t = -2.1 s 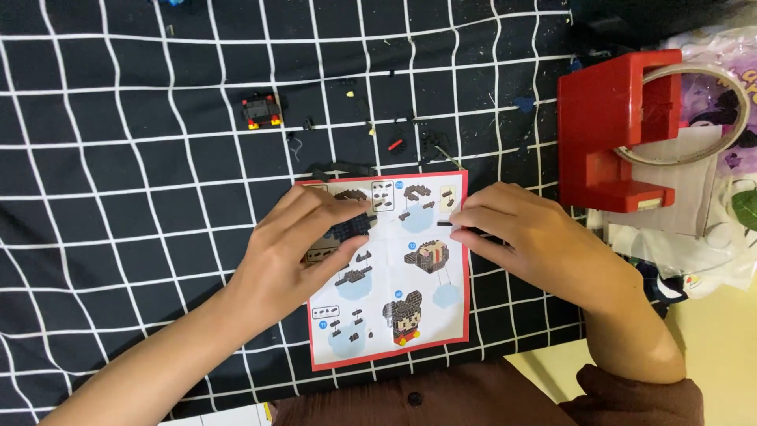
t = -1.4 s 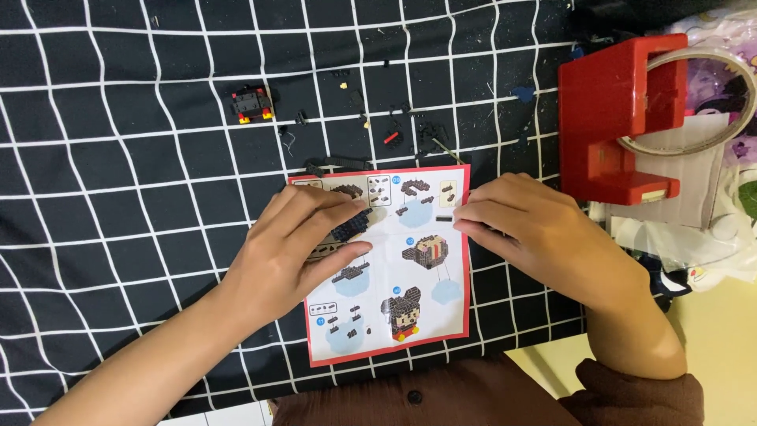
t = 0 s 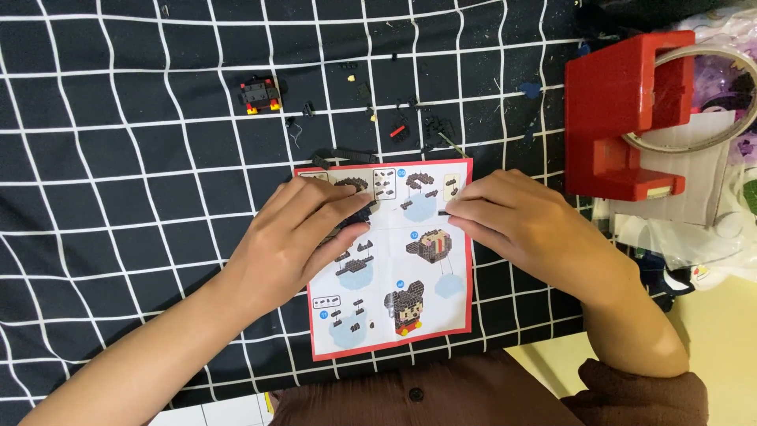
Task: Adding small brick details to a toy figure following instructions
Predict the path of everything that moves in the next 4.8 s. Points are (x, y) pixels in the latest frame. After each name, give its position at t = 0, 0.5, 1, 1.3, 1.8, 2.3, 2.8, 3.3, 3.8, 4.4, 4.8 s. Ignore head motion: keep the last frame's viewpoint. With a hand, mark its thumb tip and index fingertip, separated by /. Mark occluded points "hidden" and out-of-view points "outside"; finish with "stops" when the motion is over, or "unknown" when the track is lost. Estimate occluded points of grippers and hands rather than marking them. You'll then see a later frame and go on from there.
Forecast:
black brick figure head: (354, 217) (354, 218) (353, 217) (351, 219) (351, 224) (330, 199) (319, 194) (363, 268) (328, 251) (281, 183) (293, 193)
long thin black brick: (445, 213) (448, 217) (449, 217) (449, 222) (429, 231) (436, 216) (436, 215) (443, 217) stops
left hand: (364, 235)/(367, 199) (365, 235)/(366, 201) (362, 234)/(366, 199) (361, 243)/(359, 201) (358, 251)/(354, 207) (337, 222)/(325, 183) (336, 218)/(313, 178) (362, 280)/(376, 268) (335, 256)/(337, 236) (292, 194)/(279, 154) (321, 204)/(308, 173)
right hand: (459, 228)/(450, 212) (461, 228)/(452, 214) (460, 228)/(453, 214) (460, 229)/(459, 225) (449, 238)/(442, 231) (455, 219)/(455, 218) (455, 226)/(450, 214) (417, 307)/(406, 302) (485, 327)/(486, 304) (528, 264)/(517, 269) (496, 216)/(505, 241)

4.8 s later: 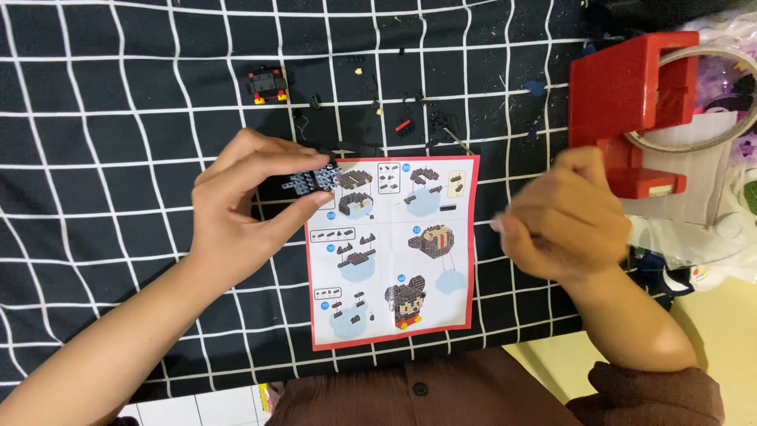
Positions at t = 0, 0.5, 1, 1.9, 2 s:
black brick figure head: (303, 183) (357, 222) (358, 219) (366, 191) (367, 201)
left hand: (330, 194)/(319, 162) (368, 272)/(367, 208) (357, 344)/(354, 290) (369, 242)/(364, 180) (369, 249)/(367, 191)
right hand: (504, 209)/(512, 236) (458, 273)/(451, 237) (435, 327)/(434, 262) (451, 274)/(442, 233) (452, 278)/(443, 238)

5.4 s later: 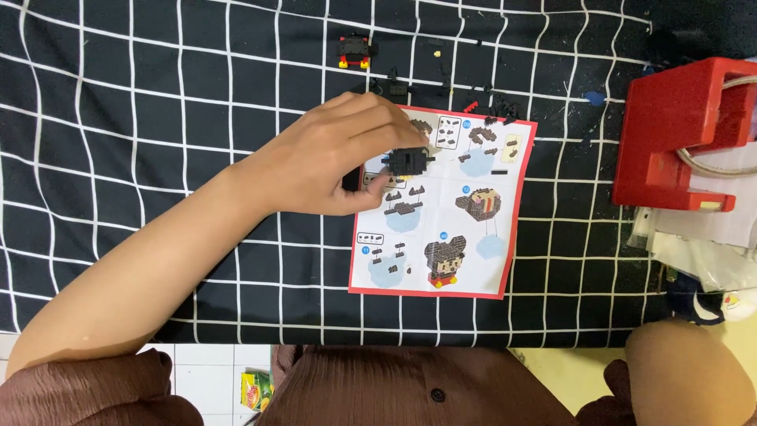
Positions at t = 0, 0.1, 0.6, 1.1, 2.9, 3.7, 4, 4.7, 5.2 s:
black brick figure head: (408, 161) (408, 163) (410, 167) (412, 160) (404, 162) (404, 162) (404, 162) (420, 177) (422, 206)
left hand: (384, 169)/(424, 147) (385, 170)/(423, 154) (400, 178)/(416, 159) (397, 176)/(406, 154) (325, 80)/(345, 50) (341, 71)/(350, 59) (347, 112)/(365, 139) (345, 117)/(363, 138) (310, 78)/(337, 90)

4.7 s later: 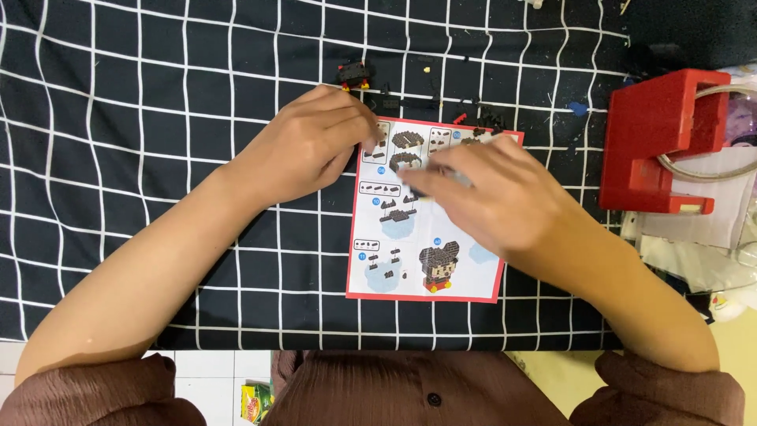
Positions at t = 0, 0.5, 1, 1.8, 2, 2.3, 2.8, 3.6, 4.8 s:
black brick figure head: (423, 183) (424, 213) stops
left hand: (351, 127)/(368, 147) (318, 92)/(344, 102) (352, 109)/(348, 68) (362, 98)/(361, 91) (361, 100)/(360, 97) (364, 95)/(351, 101) (361, 92)/(357, 89) (379, 128)/(378, 120) (386, 134)/(389, 119)
right hand: (447, 194)/(405, 180) (469, 224)/(395, 210) (514, 196)/(484, 149) (474, 53)/(467, 59) (478, 56)/(470, 56) (470, 63)/(467, 65) (471, 128)/(476, 139) (518, 97)/(505, 106) (469, 113)/(464, 109)

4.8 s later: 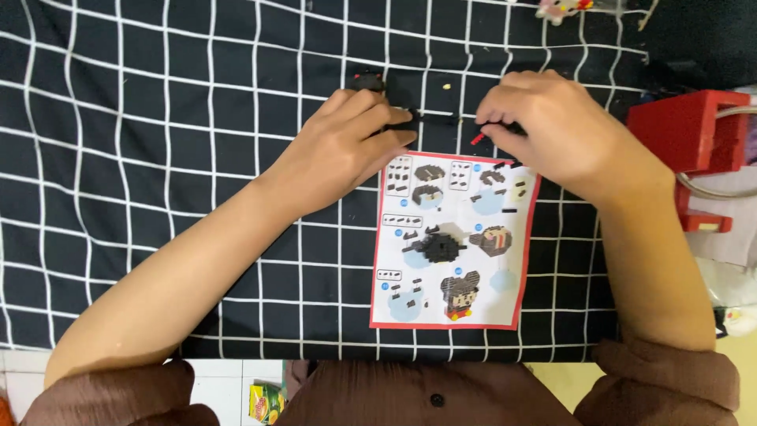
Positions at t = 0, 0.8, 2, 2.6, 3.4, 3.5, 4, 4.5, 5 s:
left hand: (406, 150)/(410, 136) (411, 164)/(409, 158) (406, 153)/(422, 135) (404, 146)/(414, 131) (410, 165)/(411, 151) (410, 163)/(412, 144) (405, 153)/(414, 132) (398, 146)/(414, 138) (400, 146)/(419, 140)
right hand: (486, 130)/(482, 125) (510, 134)/(516, 144) (480, 135)/(479, 140) (448, 192)/(444, 196) (509, 111)/(496, 112) (496, 112)/(482, 111) (492, 109)/(486, 111) (496, 139)/(499, 153) (489, 112)/(478, 112)

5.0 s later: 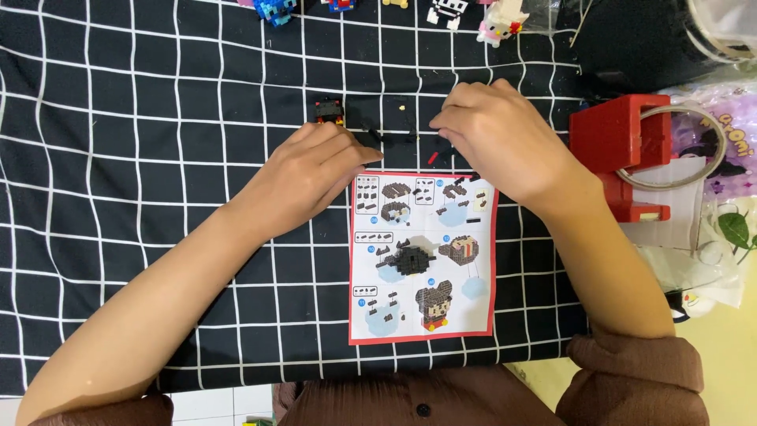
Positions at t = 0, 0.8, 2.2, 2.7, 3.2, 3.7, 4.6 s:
tiny black brick: hidden hidden hidden (390, 174) (362, 167) (361, 164) hidden
left hand: (362, 166)/(379, 159) (357, 159)/(373, 150) (359, 163)/(372, 155) (361, 170)/(367, 152) (360, 174)/(361, 142) (358, 169)/(359, 139) (362, 172)/(369, 160)
right hand: (444, 128)/(435, 129) (420, 184)/(413, 182) (446, 186)/(438, 182) (397, 183)/(390, 171) (364, 167)/(369, 167) (367, 166)/(370, 163) (470, 136)/(463, 142)

